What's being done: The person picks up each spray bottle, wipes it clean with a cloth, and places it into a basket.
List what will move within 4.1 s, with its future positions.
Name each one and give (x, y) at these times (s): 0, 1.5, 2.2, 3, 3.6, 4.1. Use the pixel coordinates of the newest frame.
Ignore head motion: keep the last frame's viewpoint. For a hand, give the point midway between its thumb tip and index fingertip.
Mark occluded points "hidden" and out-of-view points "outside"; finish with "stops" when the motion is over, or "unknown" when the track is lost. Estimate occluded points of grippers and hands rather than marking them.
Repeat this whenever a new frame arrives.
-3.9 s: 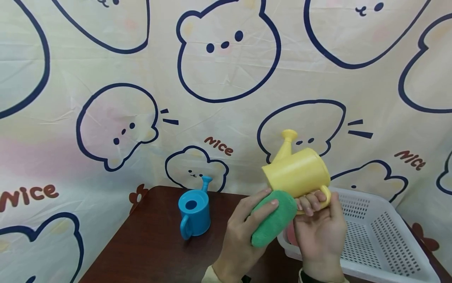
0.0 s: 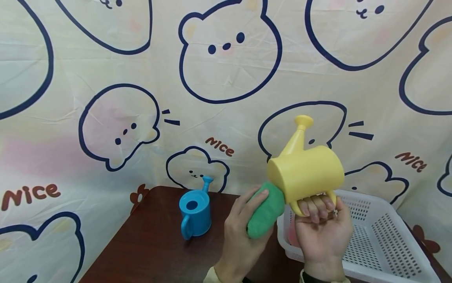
yellow watering can: (307, 175) (300, 193) (291, 200) (283, 208) (288, 200) (287, 200)
green cloth: (266, 210) (241, 202) (239, 200) (228, 197) (246, 202) (246, 203)
left hand: (267, 206) (240, 193) (241, 192) (229, 189) (250, 197) (249, 196)

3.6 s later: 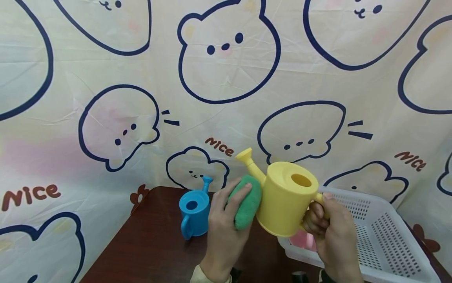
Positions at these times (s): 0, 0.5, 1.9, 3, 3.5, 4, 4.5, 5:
yellow watering can: (287, 199) (286, 199) (296, 199) (284, 217) (283, 222) (286, 229) (290, 212) (293, 200)
green cloth: (245, 202) (245, 202) (247, 205) (227, 207) (223, 207) (226, 215) (232, 209) (237, 206)
left hand: (249, 196) (248, 195) (250, 200) (230, 190) (229, 190) (232, 199) (236, 196) (241, 197)
right hand: (319, 205) (318, 205) (333, 205) (317, 205) (314, 202) (311, 200) (321, 201) (328, 201)

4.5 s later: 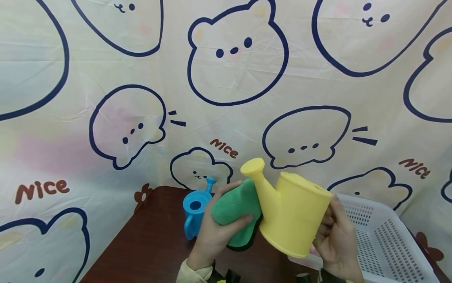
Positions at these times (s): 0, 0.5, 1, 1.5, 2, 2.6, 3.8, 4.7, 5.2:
yellow watering can: (295, 215) (298, 203) (295, 200) (286, 206) (285, 207) (280, 210) (281, 215) (292, 223) (297, 230)
green cloth: (238, 210) (243, 207) (241, 201) (231, 199) (225, 199) (233, 198) (218, 192) (220, 198) (211, 206)
left hand: (242, 197) (247, 198) (244, 193) (230, 191) (222, 191) (230, 191) (219, 186) (220, 192) (210, 194)
right hand: (326, 204) (333, 205) (329, 202) (321, 204) (318, 204) (308, 209) (306, 219) (320, 224) (331, 222)

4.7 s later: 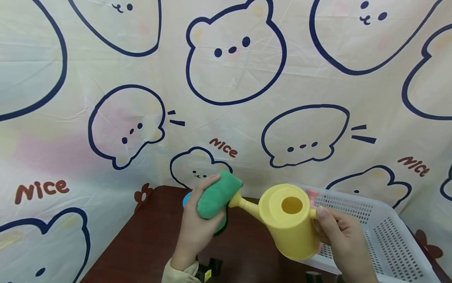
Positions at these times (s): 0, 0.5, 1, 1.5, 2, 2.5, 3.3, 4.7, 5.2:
yellow watering can: (290, 222) (295, 229) (292, 227) (291, 221) (295, 218) (307, 212) (284, 233) hidden (280, 253)
green cloth: (219, 197) (210, 205) (213, 204) (217, 201) (229, 207) (244, 212) (241, 200) (241, 215) (240, 227)
left hand: (219, 191) (209, 192) (214, 202) (220, 187) (233, 193) (246, 203) (240, 198) (247, 212) (256, 225)
right hand: (319, 222) (330, 220) (330, 216) (330, 214) (331, 209) (339, 202) (310, 200) unknown

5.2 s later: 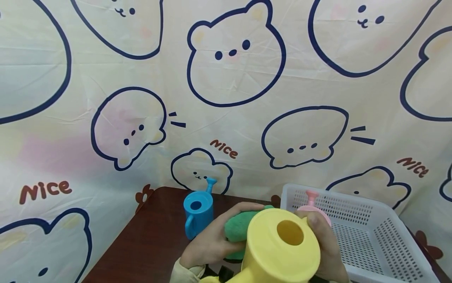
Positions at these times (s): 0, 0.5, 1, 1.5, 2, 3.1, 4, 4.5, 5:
yellow watering can: (280, 252) (282, 247) (273, 244) (284, 217) (287, 199) (293, 177) (314, 175) (297, 178) (292, 187)
green cloth: (241, 227) (238, 228) (231, 211) (229, 216) (234, 202) (243, 200) (269, 210) (247, 199) (244, 197)
left hand: (256, 224) (252, 223) (234, 205) (237, 204) (235, 192) (243, 191) (268, 205) (247, 191) (242, 189)
right hand: (299, 224) (300, 222) (301, 222) (313, 201) (318, 203) (317, 202) (336, 202) (327, 201) (319, 202)

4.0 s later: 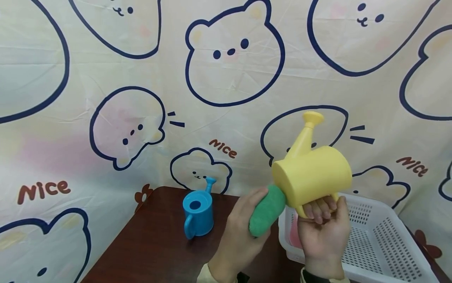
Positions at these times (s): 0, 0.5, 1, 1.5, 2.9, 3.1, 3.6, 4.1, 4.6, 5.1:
yellow watering can: (313, 175) (296, 179) (290, 188) (287, 195) (269, 211) (272, 213) (277, 206) (281, 200) (332, 200) (350, 225)
green cloth: (267, 211) (246, 200) (242, 197) (257, 207) (244, 201) (248, 204) (252, 209) (242, 205) (217, 193) (186, 187)
left hand: (267, 206) (245, 192) (240, 190) (258, 201) (245, 198) (248, 202) (252, 208) (243, 203) (214, 185) (182, 179)
right hand: (334, 202) (326, 202) (317, 202) (288, 209) (261, 221) (264, 220) (276, 213) (287, 205) (348, 210) (361, 228)

